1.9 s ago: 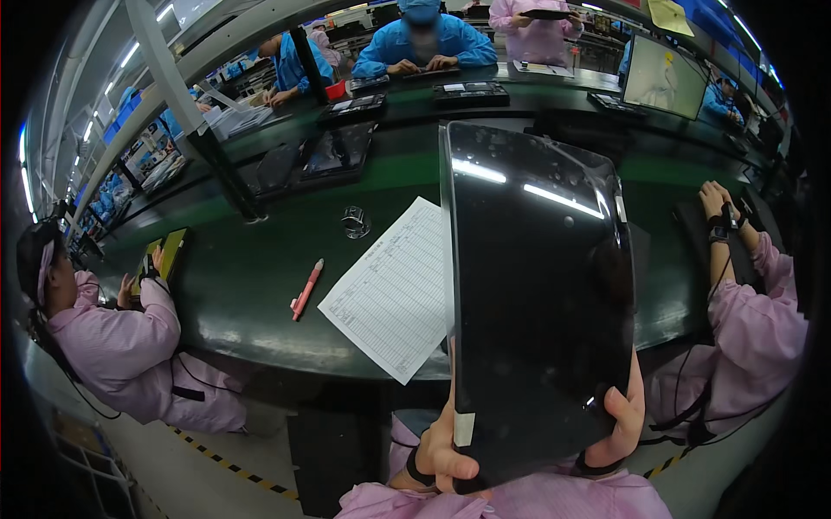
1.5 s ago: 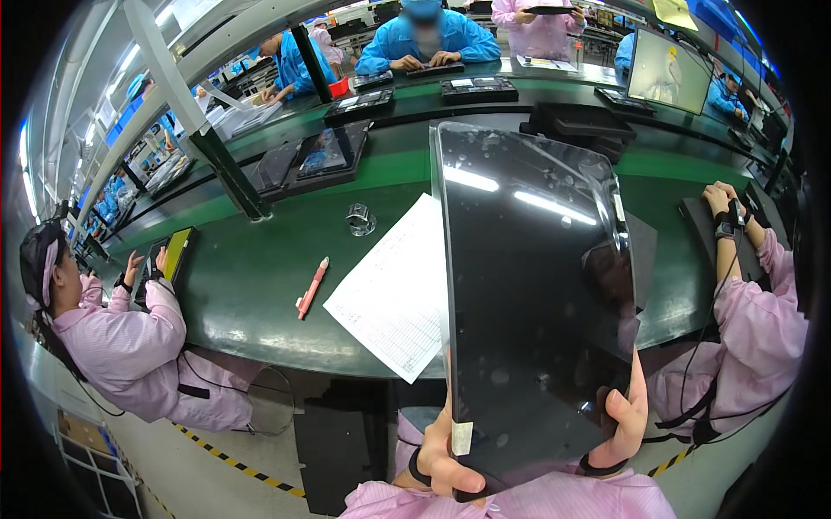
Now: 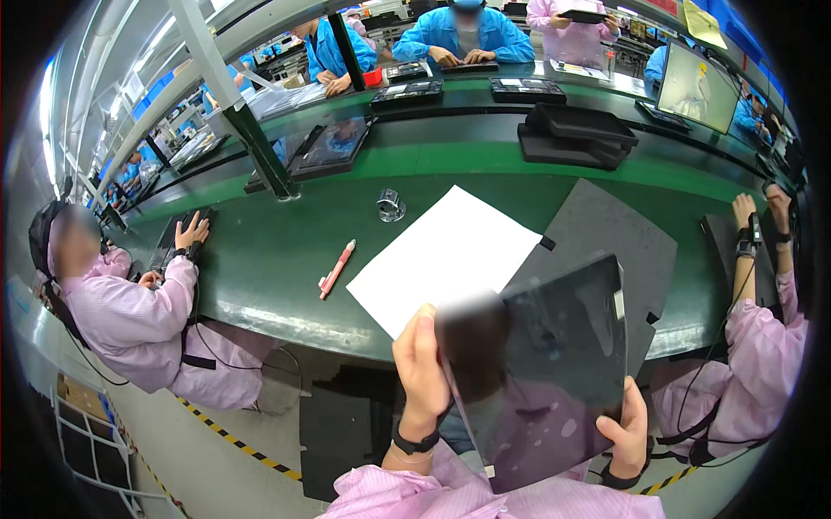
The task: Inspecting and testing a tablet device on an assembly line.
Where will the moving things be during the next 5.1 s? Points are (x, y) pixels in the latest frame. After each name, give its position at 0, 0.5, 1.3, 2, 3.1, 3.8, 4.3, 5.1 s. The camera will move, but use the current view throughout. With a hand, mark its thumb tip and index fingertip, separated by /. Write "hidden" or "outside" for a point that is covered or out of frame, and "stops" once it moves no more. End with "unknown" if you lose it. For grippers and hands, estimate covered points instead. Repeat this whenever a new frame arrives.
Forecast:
dark gray tablet with protective film: (539, 371) (565, 388) (656, 409) (649, 398) (639, 394) (552, 412) (519, 435) (534, 395)
left hand: (420, 315)/(442, 336) (539, 381)/(540, 401) (524, 391)/(519, 412) (471, 404)/(479, 423) (455, 404)/(468, 424) (404, 390)/(441, 415) (456, 364)/(459, 372) (446, 400)/(441, 373)
right hand: (599, 419)/(606, 389) (615, 366)/(584, 382) (602, 359)/(580, 405) (563, 337)/(564, 405) (565, 343)/(560, 400) (609, 355)/(604, 385) (559, 405)/(581, 405) (532, 402)/(583, 388)

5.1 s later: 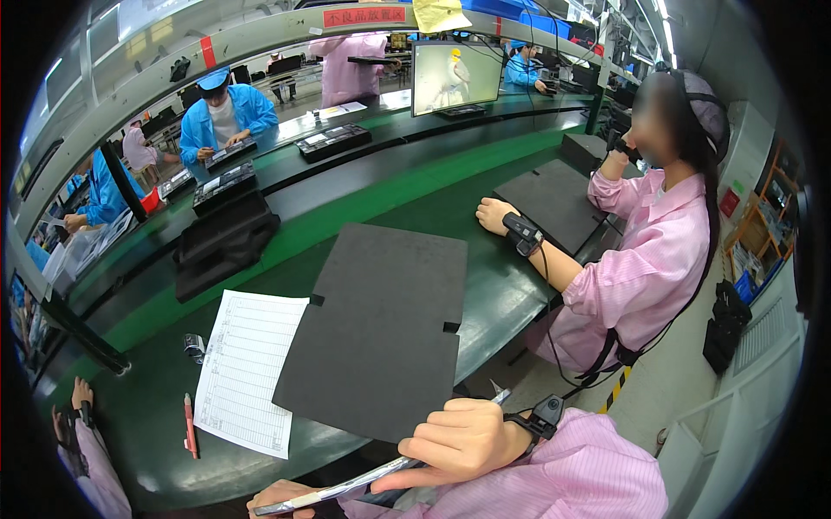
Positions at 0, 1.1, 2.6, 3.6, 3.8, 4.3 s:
dark gray tablet with protective film: (383, 472) (318, 485) (347, 474) (309, 506) (310, 500) (311, 500)
left hand: (315, 514)/(307, 488) (188, 437)/(220, 423) (166, 414)/(226, 432) (182, 479)/(181, 467) (186, 473)/(184, 462) (276, 352)/(286, 343)
right hand: (382, 481)/(417, 450) outside/(427, 518) (321, 354)/(334, 360) (239, 389)/(258, 387) (243, 386)/(261, 384) (250, 375)/(260, 366)

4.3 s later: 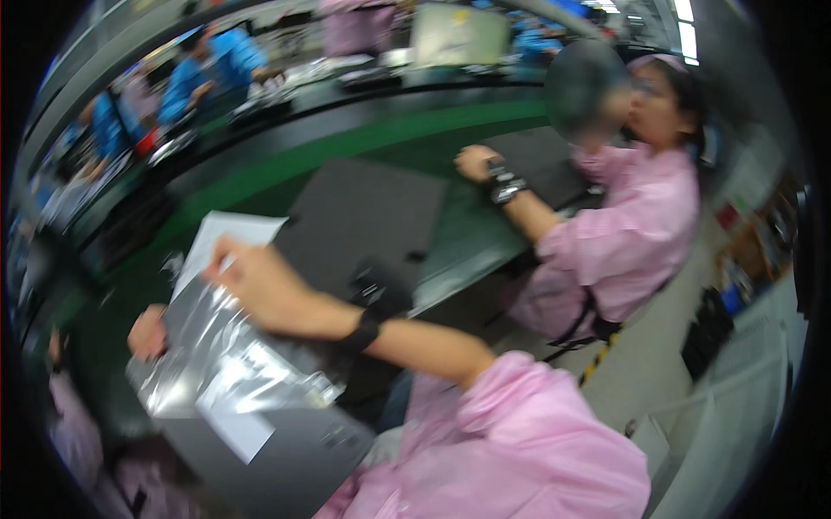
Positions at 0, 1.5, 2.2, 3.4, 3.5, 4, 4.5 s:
dark gray tablet with protective film: (247, 415) (242, 389) (212, 339) (224, 280) (225, 273) (250, 279) (271, 241)
left hand: (237, 253)/(247, 244) (215, 201)/(234, 201) (158, 212)/(177, 216) (182, 257)/(195, 257) (196, 252)/(206, 255) (227, 251)/(236, 242) (238, 261)/(244, 258)
right hand: (209, 273)/(221, 267) (195, 270)/(214, 257) (269, 418)/(287, 388) (257, 346)/(270, 316) (251, 342)/(262, 314) (265, 347)/(259, 299) (309, 320)/(281, 276)

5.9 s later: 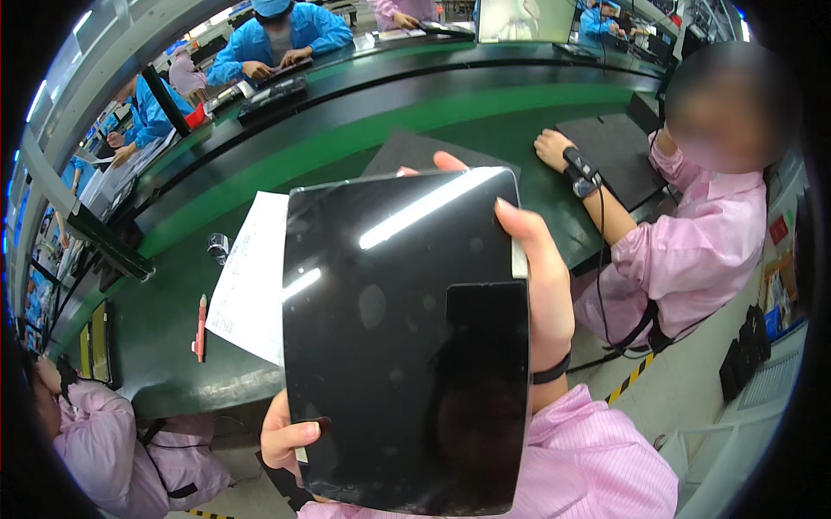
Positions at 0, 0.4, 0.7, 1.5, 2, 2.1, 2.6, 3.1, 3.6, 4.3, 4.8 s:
dark gray tablet with protective film: (405, 344) (446, 260) (442, 316) (579, 344) (592, 341) (590, 341) (480, 348) (434, 403) (355, 307) (273, 352) (315, 346)
left hand: (315, 429)/(332, 377) (401, 410)/(389, 378) (389, 383)/(377, 370) (467, 394)/(471, 410) (439, 450)/(440, 458) (432, 453)/(433, 462) (390, 484)/(394, 481) (296, 381)/(366, 355) (262, 337)/(245, 320) (132, 328)/(177, 312) (151, 283)/(199, 303)
right hand: (503, 201)/(441, 163) (525, 266)/(503, 251) (517, 276)/(493, 268) (520, 243)/(502, 306) (532, 228)/(526, 302) (531, 225)/(524, 300) (521, 237)/(502, 283) (433, 337)/(466, 322) (424, 286)/(469, 177) (517, 407)/(465, 359) (428, 267)/(413, 285)

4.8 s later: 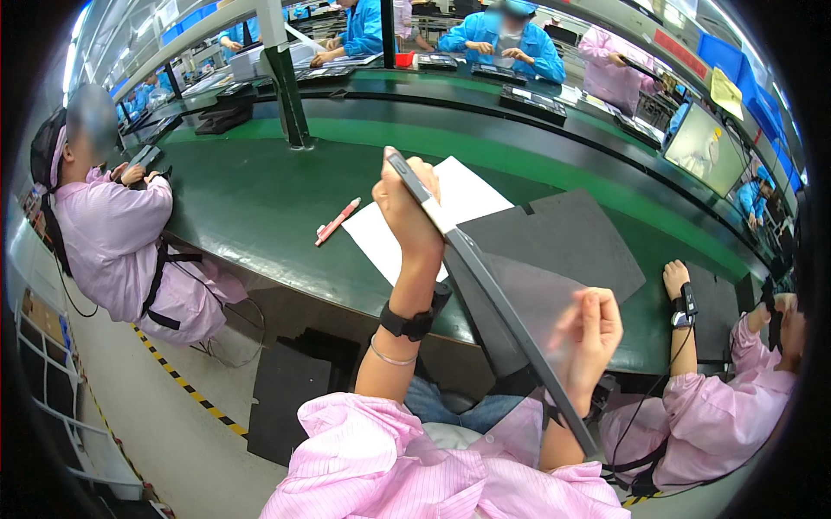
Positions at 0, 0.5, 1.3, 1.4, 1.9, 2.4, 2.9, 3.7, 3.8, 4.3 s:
dark gray tablet with protective film: (491, 296) (487, 307) (542, 299) (544, 300) (553, 282) (508, 362) (498, 374) (519, 368) (521, 365) (547, 289)
left hand: (386, 152)/(413, 200) (390, 158)/(423, 218) (501, 194)/(501, 213) (502, 194)/(502, 212) (497, 216)/(502, 190) (503, 283)/(529, 264) (498, 270)/(514, 282) (517, 292)/(540, 286) (518, 287)/(544, 279) (436, 239)/(468, 231)
right hand: (595, 294)/(576, 300) (601, 290)/(591, 287) (592, 385)/(598, 379) (589, 386)/(596, 381) (633, 340)/(630, 341) (598, 358)/(592, 354) (588, 370)/(569, 368) (587, 374)/(576, 375) (589, 370)/(580, 373) (615, 307)/(602, 307)

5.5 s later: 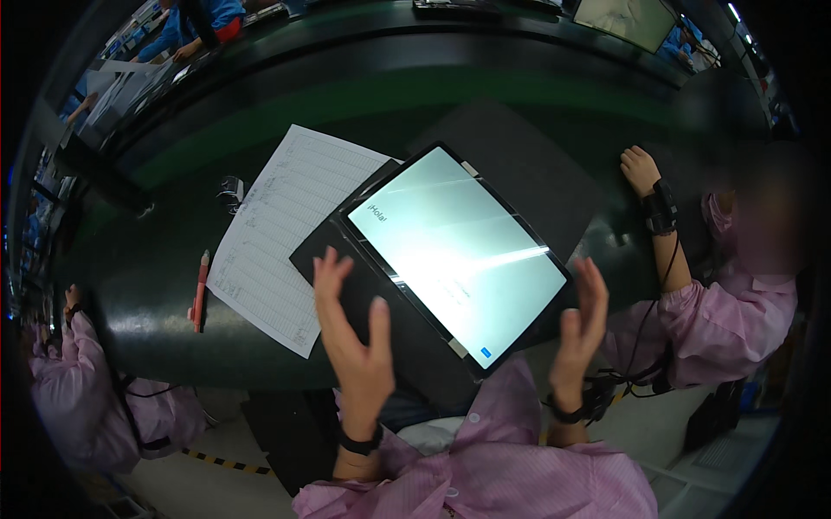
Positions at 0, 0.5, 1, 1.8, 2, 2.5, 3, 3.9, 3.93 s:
left hand: (373, 300)/(340, 260) (374, 248)/(330, 211) (380, 288)/(342, 256) (368, 293)/(346, 261) (369, 293)/(350, 262) (369, 293)/(348, 262) (355, 298)/(338, 269) (355, 295)/(340, 266) (360, 293)/(345, 264)
right hand: (554, 305)/(584, 261) (578, 299)/(592, 264) (465, 155)/(457, 151) (576, 312)/(562, 307) (535, 366)/(516, 362) (475, 312)/(460, 299) (364, 216)/(358, 200) (545, 294)/(560, 259) (550, 294)/(563, 259)

